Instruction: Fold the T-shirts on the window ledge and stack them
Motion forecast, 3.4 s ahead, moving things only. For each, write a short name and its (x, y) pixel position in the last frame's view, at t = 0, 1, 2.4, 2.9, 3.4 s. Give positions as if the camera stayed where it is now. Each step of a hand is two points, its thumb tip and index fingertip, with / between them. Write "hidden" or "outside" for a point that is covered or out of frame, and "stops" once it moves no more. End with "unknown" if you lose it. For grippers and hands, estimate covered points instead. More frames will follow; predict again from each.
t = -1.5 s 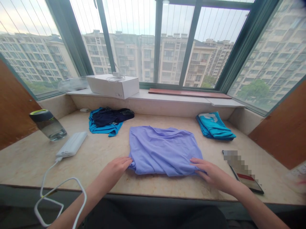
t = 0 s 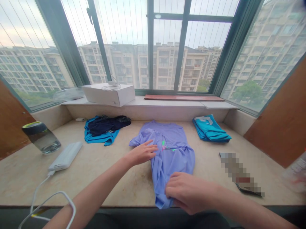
lavender printed T-shirt: (166, 155) (163, 170) (159, 162) (163, 167) (164, 166)
left hand: (152, 154)/(154, 159) (147, 148)/(149, 142) (153, 131)/(150, 125) (168, 139)/(167, 133) (169, 142)/(171, 138)
right hand: (175, 202)/(173, 203) (185, 161)/(185, 164) (166, 128)/(169, 125) (180, 132)/(180, 129) (187, 138)/(187, 138)

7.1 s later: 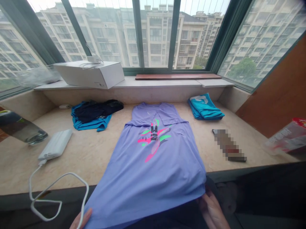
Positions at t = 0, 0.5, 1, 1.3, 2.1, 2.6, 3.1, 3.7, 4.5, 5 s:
lavender printed T-shirt: (153, 159) (157, 158) (163, 158) (161, 146) (159, 136) (155, 137) (148, 145) (152, 149) (160, 156) (162, 160)

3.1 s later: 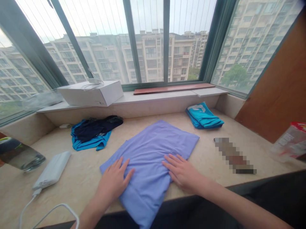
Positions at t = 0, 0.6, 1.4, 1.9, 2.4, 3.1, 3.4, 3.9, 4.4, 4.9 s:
lavender printed T-shirt: (151, 162) (154, 166) (164, 175) (166, 179) (167, 164) (164, 168) (164, 164) (168, 166) stops
left hand: (132, 170)/(129, 160) (132, 202)/(145, 184) (119, 213)/(128, 199) (145, 171)/(144, 155) (143, 150)/(145, 144) (148, 178)/(149, 171) (144, 186)/(148, 176) (143, 188)/(150, 173) (142, 185)/(149, 179) (150, 197)/(153, 185)
right hand: (169, 175)/(161, 165) (180, 199)/(168, 193) (195, 188)/(192, 197) (195, 163)/(194, 153) (194, 148)/(191, 145) (178, 166)/(172, 157) (175, 208)/(164, 195) (192, 195)/(180, 189) (188, 200)/(178, 196) (189, 209)/(174, 199)

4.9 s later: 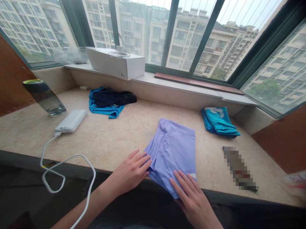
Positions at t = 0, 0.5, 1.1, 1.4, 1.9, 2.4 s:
lavender printed T-shirt: (173, 153) (172, 162) (172, 157) (173, 161) (167, 167) (165, 159)
left hand: (149, 172)/(153, 163) (143, 177)/(158, 171) (154, 178)/(168, 177) (151, 182)/(167, 182) (161, 157)/(161, 146) (155, 146)/(159, 137)
right hand: (181, 194)/(170, 181) (187, 202)/(175, 191) (190, 187)/(179, 181) (194, 194)/(184, 187) (188, 167)/(189, 150) (186, 148)/(187, 137)

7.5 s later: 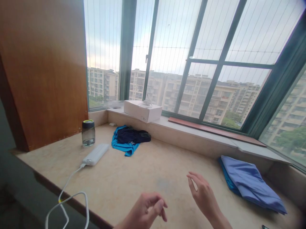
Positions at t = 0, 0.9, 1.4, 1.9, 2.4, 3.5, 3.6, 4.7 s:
navy T-shirt with patterned shoulders: (133, 135) (135, 133) (165, 149) (186, 178) (184, 172) (187, 184) (187, 183) (185, 174)
left hand: (163, 193)/(166, 199) (132, 139)/(133, 141) (162, 145)/(163, 145) (177, 198)/(182, 168) (166, 156)/(166, 157) (170, 166)/(169, 152) (173, 176)/(175, 161) (165, 160)/(168, 155)

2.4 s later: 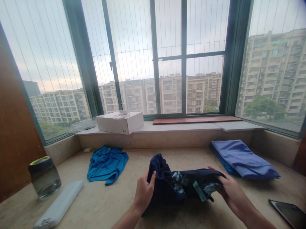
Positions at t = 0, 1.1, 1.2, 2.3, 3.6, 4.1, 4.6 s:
navy T-shirt with patterned shoulders: (179, 184) (187, 199) (186, 198) (182, 187) outside (180, 220) (182, 209)
left hand: (157, 170)/(158, 170) (164, 180)/(160, 163) (171, 193)/(169, 171) (156, 175)/(159, 167) (156, 185)/(157, 173) (151, 222)/(155, 206) unknown
right hand: (213, 172)/(208, 166) (201, 183)/(197, 173) (197, 187)/(195, 183) (210, 197)/(204, 179) (188, 186)/(182, 194) unknown

